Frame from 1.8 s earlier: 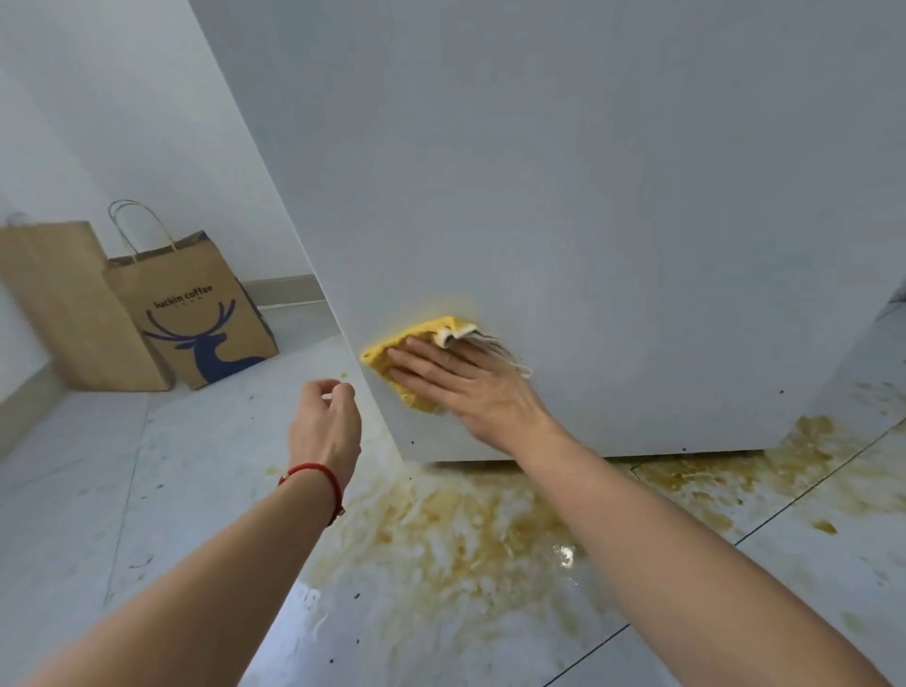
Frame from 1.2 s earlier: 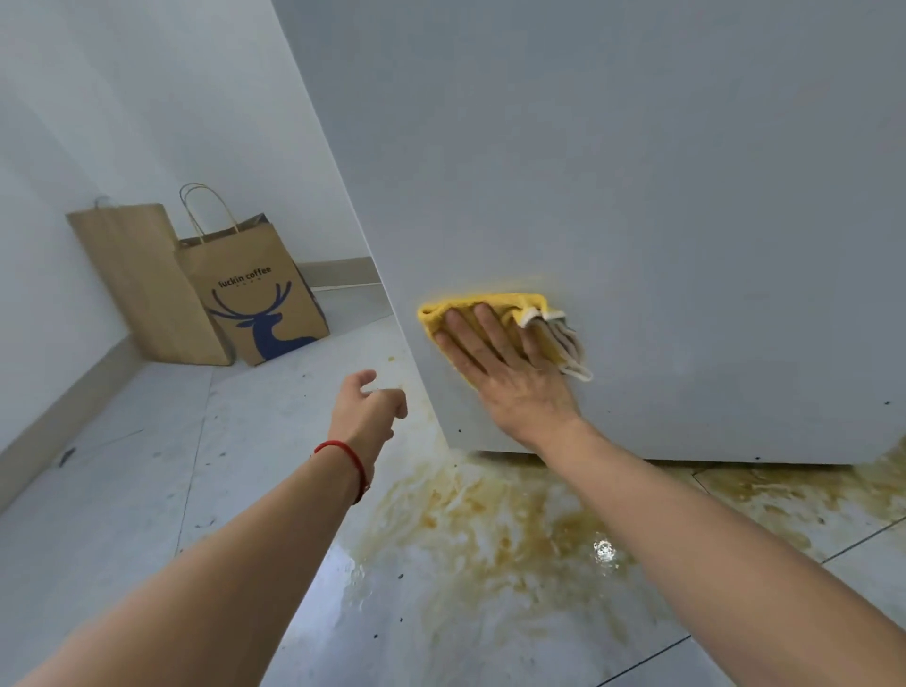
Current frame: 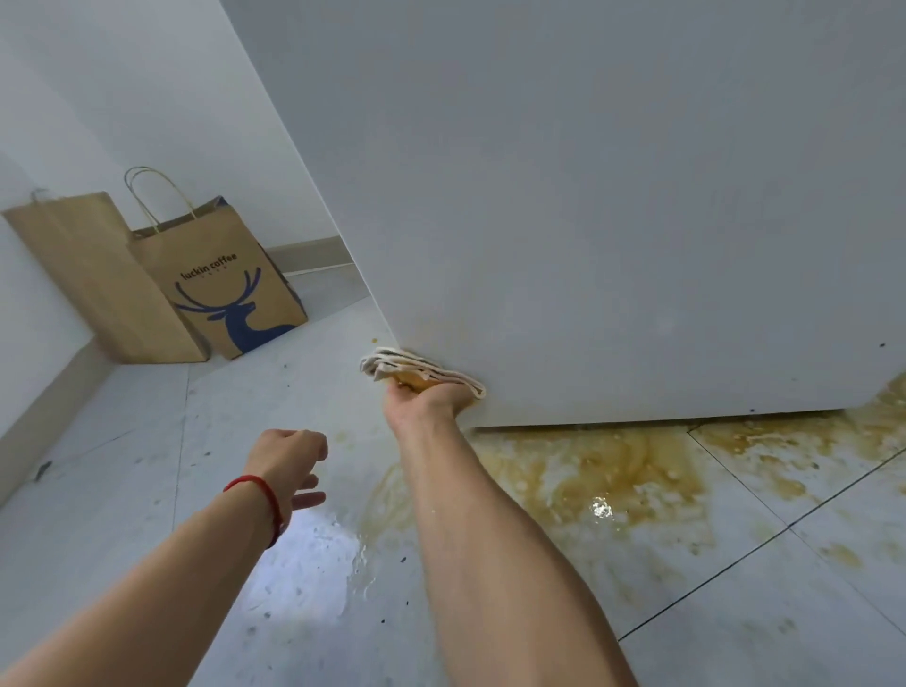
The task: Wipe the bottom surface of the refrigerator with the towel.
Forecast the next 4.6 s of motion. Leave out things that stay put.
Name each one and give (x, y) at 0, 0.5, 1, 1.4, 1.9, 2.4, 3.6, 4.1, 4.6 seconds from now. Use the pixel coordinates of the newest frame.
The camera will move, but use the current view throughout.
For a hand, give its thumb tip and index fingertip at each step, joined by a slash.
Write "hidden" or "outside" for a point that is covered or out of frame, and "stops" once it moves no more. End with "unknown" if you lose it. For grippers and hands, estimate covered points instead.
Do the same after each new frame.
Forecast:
yellow and grey towel: (419, 374) (589, 384) (479, 399) (475, 398) (881, 329) (902, 338) outside (520, 366) (644, 388)
left hand: (317, 456)/(320, 453) (363, 451)/(365, 456) (364, 417)/(362, 396) (388, 414)/(392, 393) (567, 417)/(602, 406) (577, 427)/(611, 405) (569, 401)/(599, 381) (467, 437)/(478, 427) (448, 431)/(457, 417)
right hand: (466, 352)/(436, 337) (650, 394)/(595, 423) (500, 387)/(493, 389) (521, 393)/(504, 371) outside outside (849, 301)/outside (530, 407)/(479, 378) (600, 381)/(668, 374)

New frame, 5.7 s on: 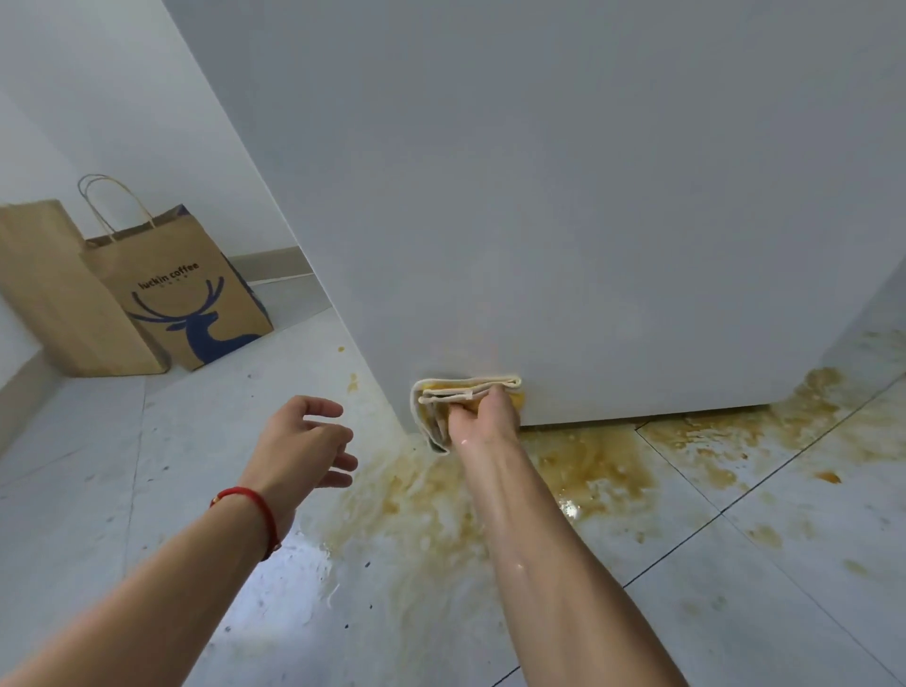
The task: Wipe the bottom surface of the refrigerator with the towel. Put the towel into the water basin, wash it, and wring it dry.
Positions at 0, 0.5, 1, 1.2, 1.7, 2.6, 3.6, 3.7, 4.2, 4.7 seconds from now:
yellow and grey towel: (462, 398) (697, 380) (603, 379) (599, 430) hidden hidden hidden hidden hidden hidden
left hand: (341, 437)/(342, 416) (629, 353)/(633, 348) (554, 306)/(555, 341) (483, 371)/(476, 421) unknown
right hand: (482, 386)/(486, 377) (741, 365)/(710, 354) (699, 288)/(610, 318) (645, 294)/(601, 353) unknown

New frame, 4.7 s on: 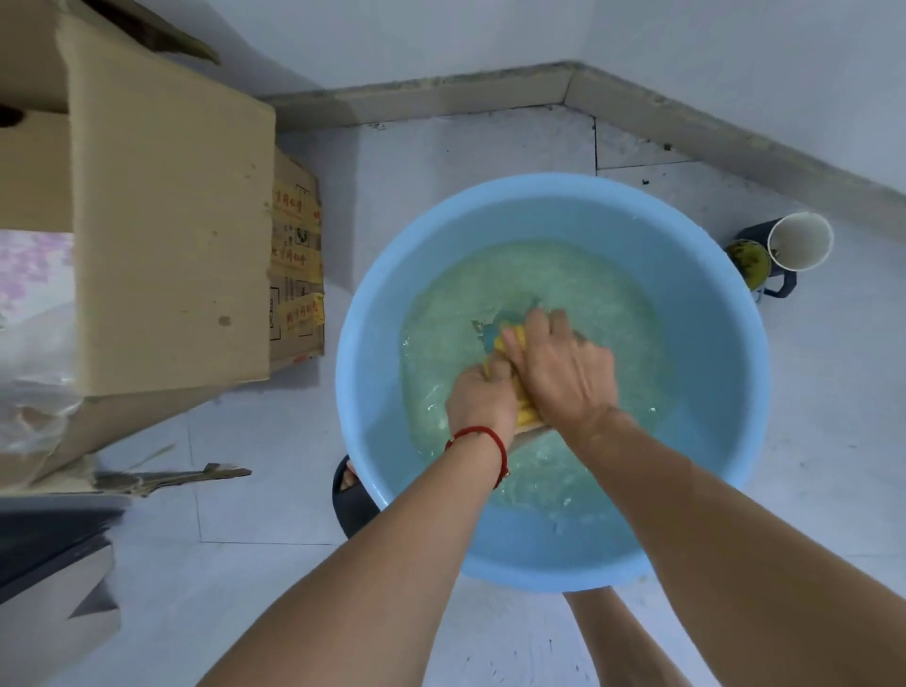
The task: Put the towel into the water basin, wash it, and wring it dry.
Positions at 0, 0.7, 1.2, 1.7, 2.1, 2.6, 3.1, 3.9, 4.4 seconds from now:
yellow and grey towel: (515, 375) (521, 364) (528, 368) (565, 387) (585, 475) (650, 537) (703, 671) (647, 524) (597, 525)
left hand: (493, 345)/(501, 380) (506, 337)/(512, 374) (516, 334)/(532, 373) (536, 354)/(522, 358) (654, 485)/(642, 424) outside/(593, 464) (606, 543)/(768, 511) (540, 512)/(590, 490) (530, 453)/(555, 452)
right hand: (512, 328)/(540, 329) (531, 317)/(550, 329) (532, 341)/(525, 353) (602, 366)/(593, 359) (544, 516)/(572, 438) (721, 679)/(674, 415) (853, 394)/(482, 513) (681, 555)/(625, 486) (575, 634)/(589, 615)

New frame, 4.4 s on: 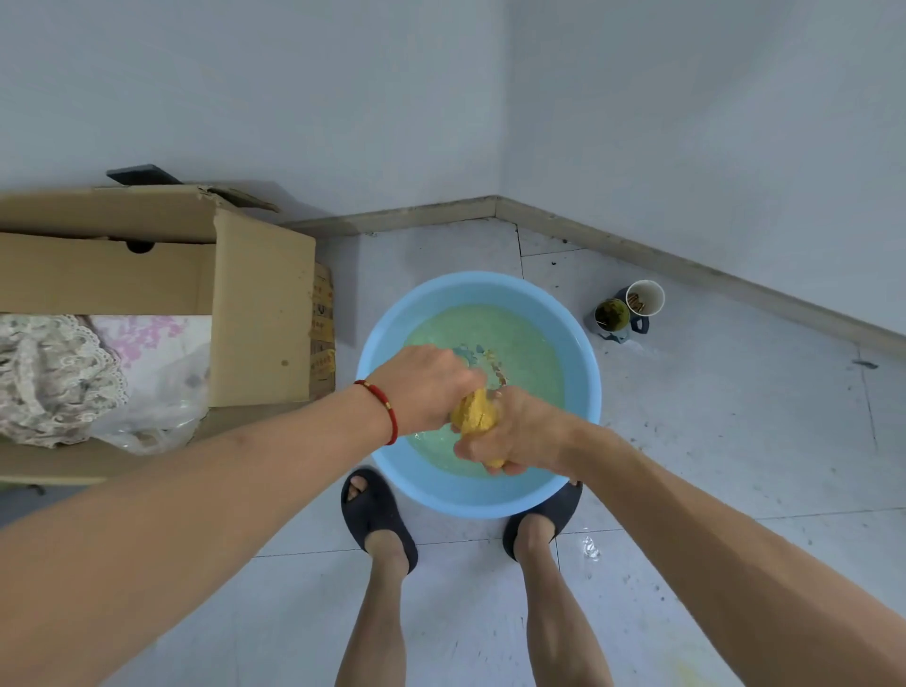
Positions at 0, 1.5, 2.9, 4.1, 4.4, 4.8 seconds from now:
left hand: (451, 393)/(461, 392) (473, 452)/(463, 429) (461, 412)/(465, 411) unknown
right hand: (466, 452)/(474, 451) (480, 434)/(492, 412) (483, 445)/(495, 441) unknown

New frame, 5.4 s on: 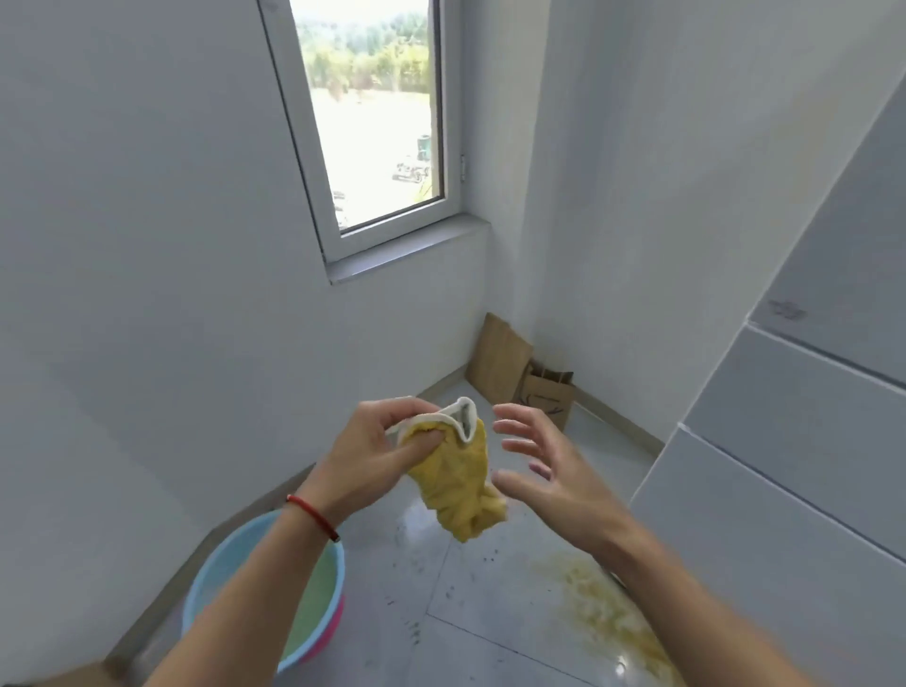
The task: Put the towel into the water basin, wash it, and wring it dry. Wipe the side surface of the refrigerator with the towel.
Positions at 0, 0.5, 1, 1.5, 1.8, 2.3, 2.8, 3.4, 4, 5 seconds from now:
yellow and grey towel: (456, 470) (802, 589) outside outside (842, 629) outside outside outside outside outside
left hand: (442, 429)/(451, 424) (824, 523)/(802, 493) outside (888, 510)/(871, 435) (796, 585)/(782, 590) (834, 503)/(809, 495) outside outside outside outside
right hand: (491, 471)/(494, 416) (802, 544)/(798, 496) outside outside outside/(847, 544) outside outside outside outside outside

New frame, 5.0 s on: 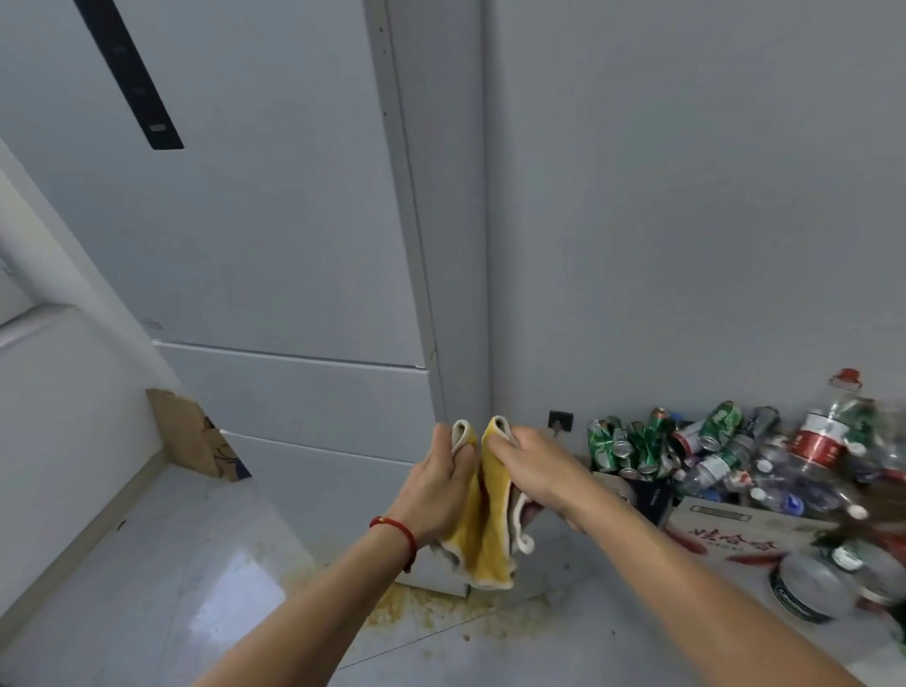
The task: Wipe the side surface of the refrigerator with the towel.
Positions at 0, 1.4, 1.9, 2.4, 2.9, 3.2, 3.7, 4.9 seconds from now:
yellow and grey towel: (484, 503) outside outside outside (388, 191) (377, 173) (417, 352) (428, 340)
left hand: (472, 437)/(461, 456) outside outside outside outside (318, 106)/(339, 64) (352, 230)/(380, 193) (373, 399)/(383, 351)
right hand: (487, 434)/(494, 465) outside outside outside (376, 182)/(409, 125) (368, 147)/(406, 96) (408, 341)/(443, 311) (408, 343)/(438, 311)

